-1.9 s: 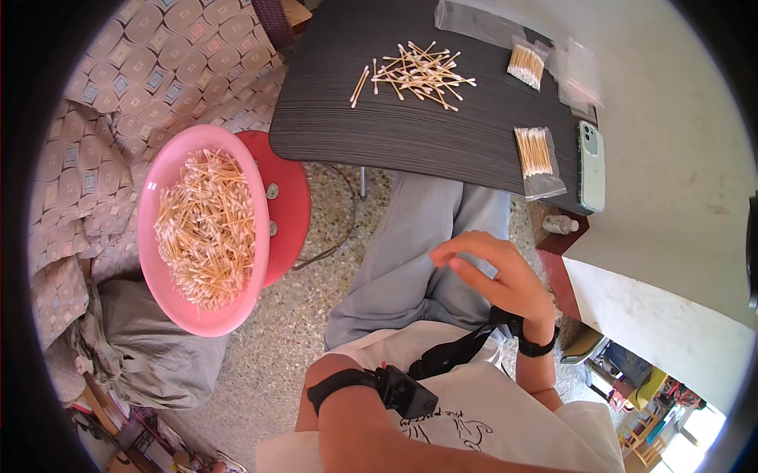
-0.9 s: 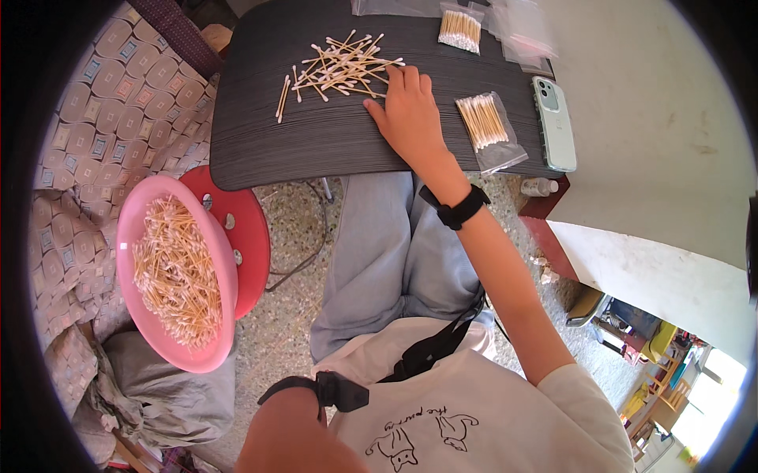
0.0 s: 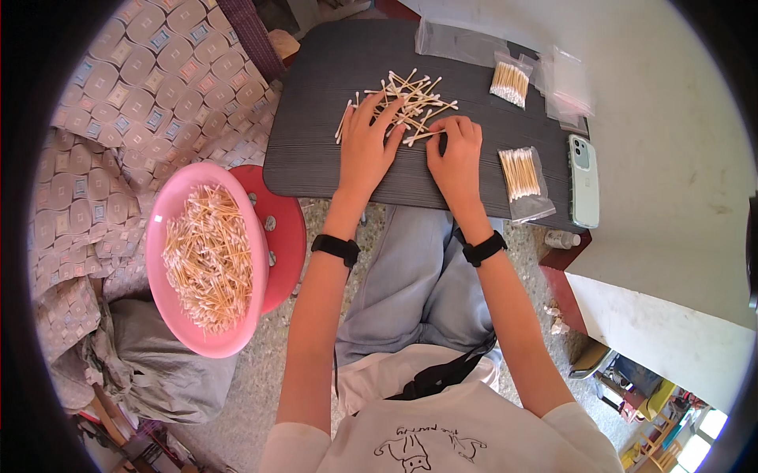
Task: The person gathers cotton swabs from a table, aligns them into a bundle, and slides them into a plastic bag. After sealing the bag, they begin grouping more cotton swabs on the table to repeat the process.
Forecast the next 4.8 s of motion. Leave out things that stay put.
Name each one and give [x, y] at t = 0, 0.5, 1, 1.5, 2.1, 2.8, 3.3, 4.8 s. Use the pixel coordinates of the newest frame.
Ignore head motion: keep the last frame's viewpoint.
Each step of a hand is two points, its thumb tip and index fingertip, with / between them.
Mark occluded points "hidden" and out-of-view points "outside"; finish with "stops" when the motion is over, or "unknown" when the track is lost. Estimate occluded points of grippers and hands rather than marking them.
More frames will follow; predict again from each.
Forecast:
bundle of cotton swabs: [424, 135] [424, 138] [418, 142] [418, 147] [424, 151] [421, 152] [420, 153] [429, 148]
left hand: [400, 124]/[400, 97] [406, 128]/[403, 101] [410, 141]/[414, 111] [400, 140]/[407, 123] [408, 143]/[403, 140] [403, 136]/[399, 134] [400, 134]/[397, 131] [402, 153]/[406, 140]
right hand: [436, 135]/[435, 128] [430, 139]/[423, 130] [436, 137]/[428, 130] [438, 138]/[430, 137] [438, 138]/[430, 136] [438, 138]/[429, 134] [439, 139]/[430, 135] [453, 134]/[447, 130]

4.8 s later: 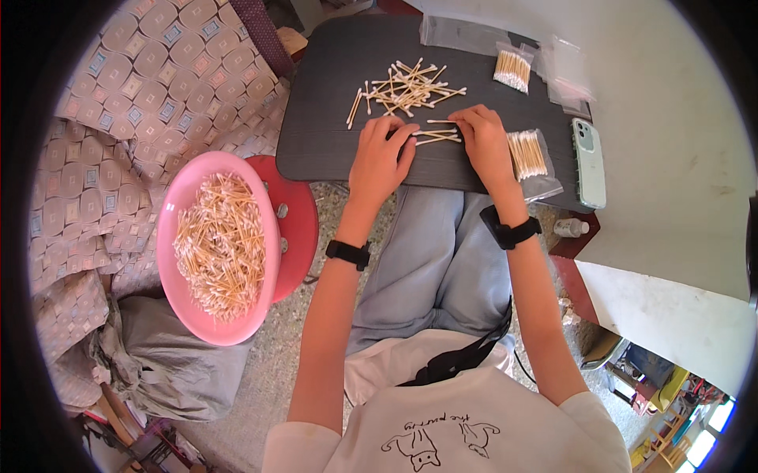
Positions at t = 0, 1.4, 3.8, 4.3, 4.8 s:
right hand: [459, 122]/[453, 118] [437, 142]/[437, 131] unknown

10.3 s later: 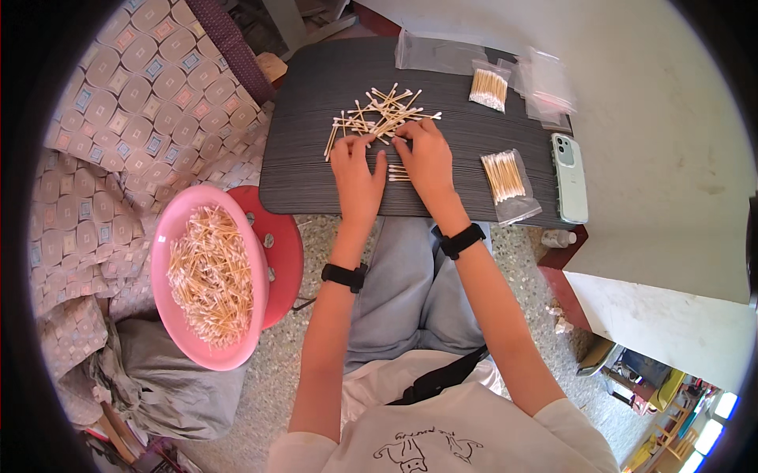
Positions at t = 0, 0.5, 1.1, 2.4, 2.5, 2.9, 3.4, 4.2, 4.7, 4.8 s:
bundle of cotton swabs: [400, 173] [400, 173] [412, 170] [396, 189] stops
left hand: [380, 152]/[372, 137] [376, 149]/[375, 144] [395, 160]/[398, 153] [389, 156]/[389, 151] [388, 156]/[387, 151] [388, 156]/[390, 149] [399, 157]/[398, 136] [392, 154]/[388, 127] [406, 160]/[410, 142] [403, 154]/[400, 136]
right hand: [396, 142]/[401, 134] [443, 158]/[438, 153] [430, 156]/[424, 145] [384, 134]/[403, 134] [380, 134]/[404, 133] [395, 135]/[407, 128] [418, 134]/[419, 130] [430, 151]/[425, 146] [441, 133]/[435, 126] [448, 137]/[441, 128]

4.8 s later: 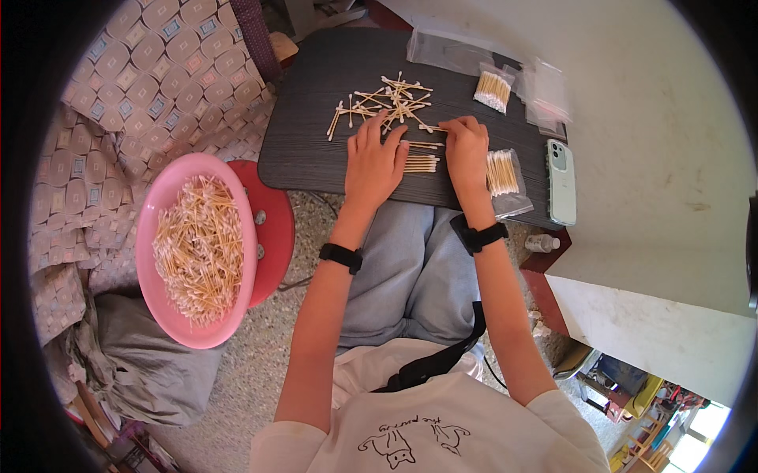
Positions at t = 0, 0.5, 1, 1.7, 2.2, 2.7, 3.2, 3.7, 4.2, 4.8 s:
bundle of cotton swabs: [419, 163] [415, 159] [410, 158] [414, 159] [426, 175] [438, 177] [435, 176] [437, 174] [441, 180] [446, 175]
left hand: [404, 144]/[403, 126] [394, 141]/[391, 120] [393, 139]/[386, 121] [387, 137]/[384, 121] [387, 142]/[388, 126] [398, 137]/[403, 121] [386, 134]/[401, 125] [396, 135]/[407, 130] [404, 139]/[413, 135] [391, 126]/[408, 115]
right hand: [448, 133]/[442, 124] [430, 140]/[418, 130] [423, 138]/[415, 128] [430, 154]/[416, 141] [436, 154]/[426, 134] [429, 150]/[420, 136] [428, 160]/[423, 151] [439, 153]/[430, 145] [437, 157]/[424, 147] [439, 142]/[428, 125]

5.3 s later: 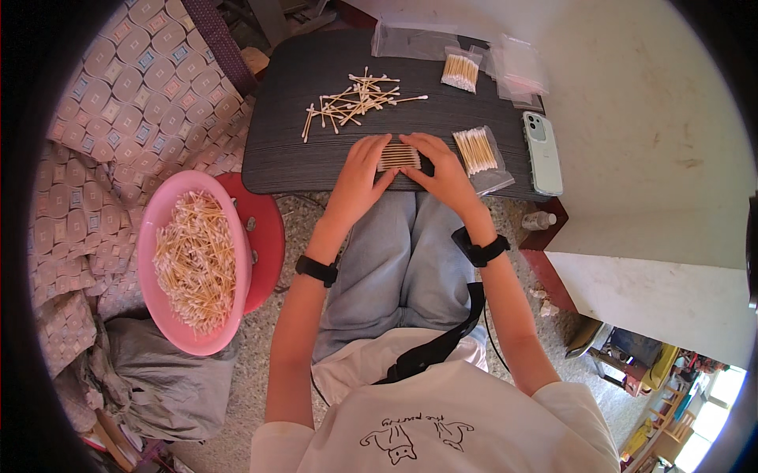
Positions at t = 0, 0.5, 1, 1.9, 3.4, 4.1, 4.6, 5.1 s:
bundle of cotton swabs: [398, 156] [397, 157] [395, 159] [394, 160] [434, 226] [436, 231] [460, 235] [468, 240]
left hand: [393, 168]/[390, 135] [395, 170]/[392, 145] [389, 166]/[391, 150] [381, 167]/[380, 162] [422, 235]/[435, 216] [427, 234]/[434, 233] [454, 228]/[454, 233] [462, 235]/[464, 234]
right hand: [404, 170]/[402, 136] [406, 169]/[401, 143] [406, 165]/[400, 152] [409, 168]/[402, 155] [443, 229]/[437, 236] [441, 240]/[442, 234] [463, 243]/[468, 237] [466, 249]/[473, 244]

